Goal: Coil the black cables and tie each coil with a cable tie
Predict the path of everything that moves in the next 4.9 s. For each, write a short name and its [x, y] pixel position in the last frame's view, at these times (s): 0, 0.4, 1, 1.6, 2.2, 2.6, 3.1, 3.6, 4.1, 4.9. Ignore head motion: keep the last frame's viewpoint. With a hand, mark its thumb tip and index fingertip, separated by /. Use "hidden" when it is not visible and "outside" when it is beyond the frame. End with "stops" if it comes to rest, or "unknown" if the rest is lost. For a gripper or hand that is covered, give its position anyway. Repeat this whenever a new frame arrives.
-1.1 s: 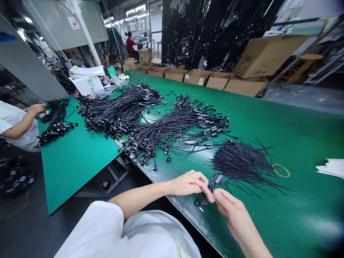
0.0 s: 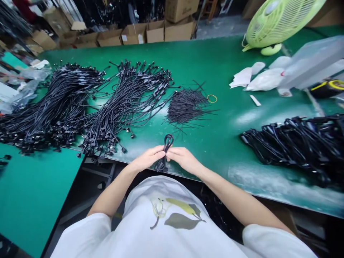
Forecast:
black cable: [165, 153] [170, 143] [178, 142] [178, 140] [177, 139] [171, 142] [191, 148] hidden hidden hidden
thin black cable tie: [166, 152] [179, 141] hidden hidden hidden hidden hidden hidden hidden hidden
left hand: [167, 153]/[174, 150] [167, 146]/[171, 141] [175, 143]/[174, 129] [176, 135]/[175, 140] [174, 127]/[178, 121] [165, 122]/[175, 114] [190, 135]/[185, 123] [151, 142]/[154, 139] [90, 121]/[94, 122] [75, 138]/[81, 138]
right hand: [165, 153]/[168, 162] [183, 145]/[178, 141] [185, 148]/[182, 140] [177, 144]/[176, 135] [176, 143]/[173, 139] [171, 147]/[170, 141] [190, 150]/[190, 142] unknown

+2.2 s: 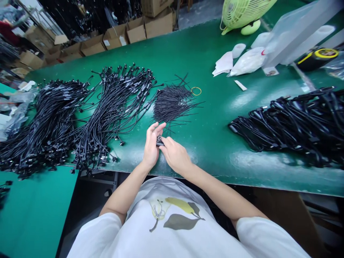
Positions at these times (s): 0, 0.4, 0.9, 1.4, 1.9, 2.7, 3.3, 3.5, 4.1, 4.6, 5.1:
black cable: [160, 142] [155, 146] [178, 148] hidden hidden hidden hidden hidden hidden hidden hidden
black cable: hidden hidden hidden hidden hidden [98, 138] [115, 127] [136, 141] [144, 138] [147, 154] [154, 159]
left hand: [154, 132]/[158, 124] [144, 128]/[155, 117] [171, 136]/[165, 125] [138, 149]/[141, 145] [77, 138]/[82, 137] [56, 161]/[64, 158] [91, 133]/[99, 127] [128, 137]/[136, 137] [137, 138]/[148, 148] [150, 160]/[154, 162] [161, 166]/[159, 173]
right hand: [160, 146]/[159, 142] [154, 151]/[155, 144] [177, 150]/[176, 142] unknown

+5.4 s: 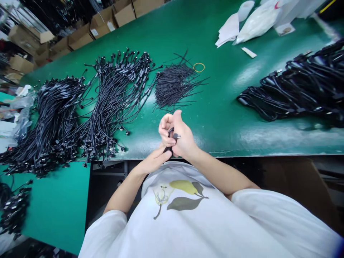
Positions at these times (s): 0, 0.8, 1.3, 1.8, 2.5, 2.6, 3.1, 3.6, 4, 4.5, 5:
black cable: [171, 141] [175, 138] [175, 136] [172, 144] [172, 153] [172, 145] [157, 122] [159, 129] [162, 126] [160, 147] [172, 140]
thin black cable tie: hidden hidden hidden hidden hidden hidden [197, 95] [205, 101] [167, 135] hidden hidden
left hand: [171, 152]/[175, 157] [177, 142]/[178, 152] [173, 139]/[176, 145] [173, 148]/[174, 150] [175, 149]/[177, 157] [172, 143]/[172, 151] [159, 125]/[161, 134] [159, 133]/[164, 133] [161, 130]/[168, 129] [161, 137]/[163, 146] [171, 141]/[167, 148]
right hand: [177, 109]/[164, 127] [168, 117]/[162, 121] [169, 117]/[169, 112] [174, 147]/[177, 147] [176, 152]/[178, 152] [175, 143]/[174, 142] [198, 94]/[197, 95] [205, 103]/[206, 104] [170, 135]/[170, 137] [161, 145]/[166, 144] [174, 145]/[178, 143]

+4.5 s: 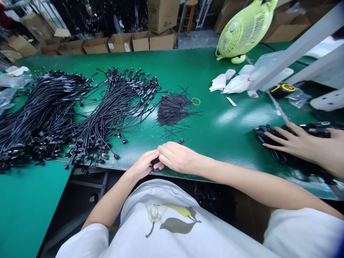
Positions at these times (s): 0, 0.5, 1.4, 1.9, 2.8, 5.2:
black cable: [158, 160] [169, 155] [163, 146] [163, 147] [170, 153] hidden
left hand: [162, 151]/[160, 160] [169, 157]/[163, 163] [160, 156]/[166, 156] [165, 163]/[171, 165] [169, 154]/[171, 151] [89, 128]/[89, 129]
right hand: [161, 158]/[164, 158] [170, 160]/[174, 160] [165, 144]/[167, 151] [163, 148]/[166, 155] [168, 156]/[170, 148] unknown

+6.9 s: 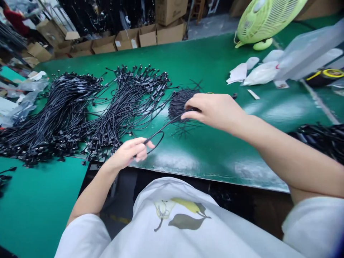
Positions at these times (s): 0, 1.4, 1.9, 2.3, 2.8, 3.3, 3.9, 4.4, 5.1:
black cable: [160, 132] [147, 115] [148, 122] [168, 133] [172, 137] [180, 146] [185, 155] [188, 153] [192, 155]
left hand: [147, 146]/[154, 147] [124, 121]/[128, 119] [134, 126]/[140, 123] [163, 134]/[166, 137] [165, 139]/[168, 147] [177, 153]/[178, 164] [183, 160]/[183, 169] [189, 154]/[190, 165] [191, 154]/[196, 160]
right hand: [181, 116]/[187, 111] [198, 128]/[189, 125] [187, 150]/[181, 152] [176, 127]/[176, 116] [184, 121]/[182, 134] [186, 133]/[179, 135] [190, 130]/[180, 136] [191, 119]/[180, 132] [205, 117]/[188, 132]

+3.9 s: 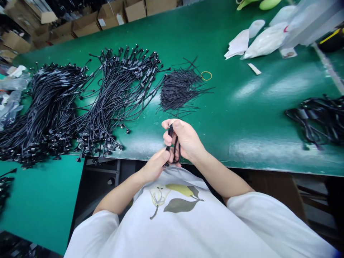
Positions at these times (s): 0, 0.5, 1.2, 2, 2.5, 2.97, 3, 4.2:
black cable: [172, 145] [176, 144] [180, 145] [171, 139] [170, 155] [175, 142] [175, 142] [166, 128]
left hand: [170, 151]/[171, 160] [177, 144]/[180, 154] [180, 143]/[186, 149] [173, 142]/[172, 149] [176, 151]/[173, 159] [176, 145]/[173, 149] [176, 145]/[173, 148] [168, 130]/[172, 127]
right hand: [173, 119]/[167, 126] [175, 107]/[167, 121] [191, 103]/[175, 121] [178, 136]/[173, 131] [180, 150]/[180, 151] [177, 142]/[180, 142] [178, 141]/[180, 140] [171, 133]/[169, 133]

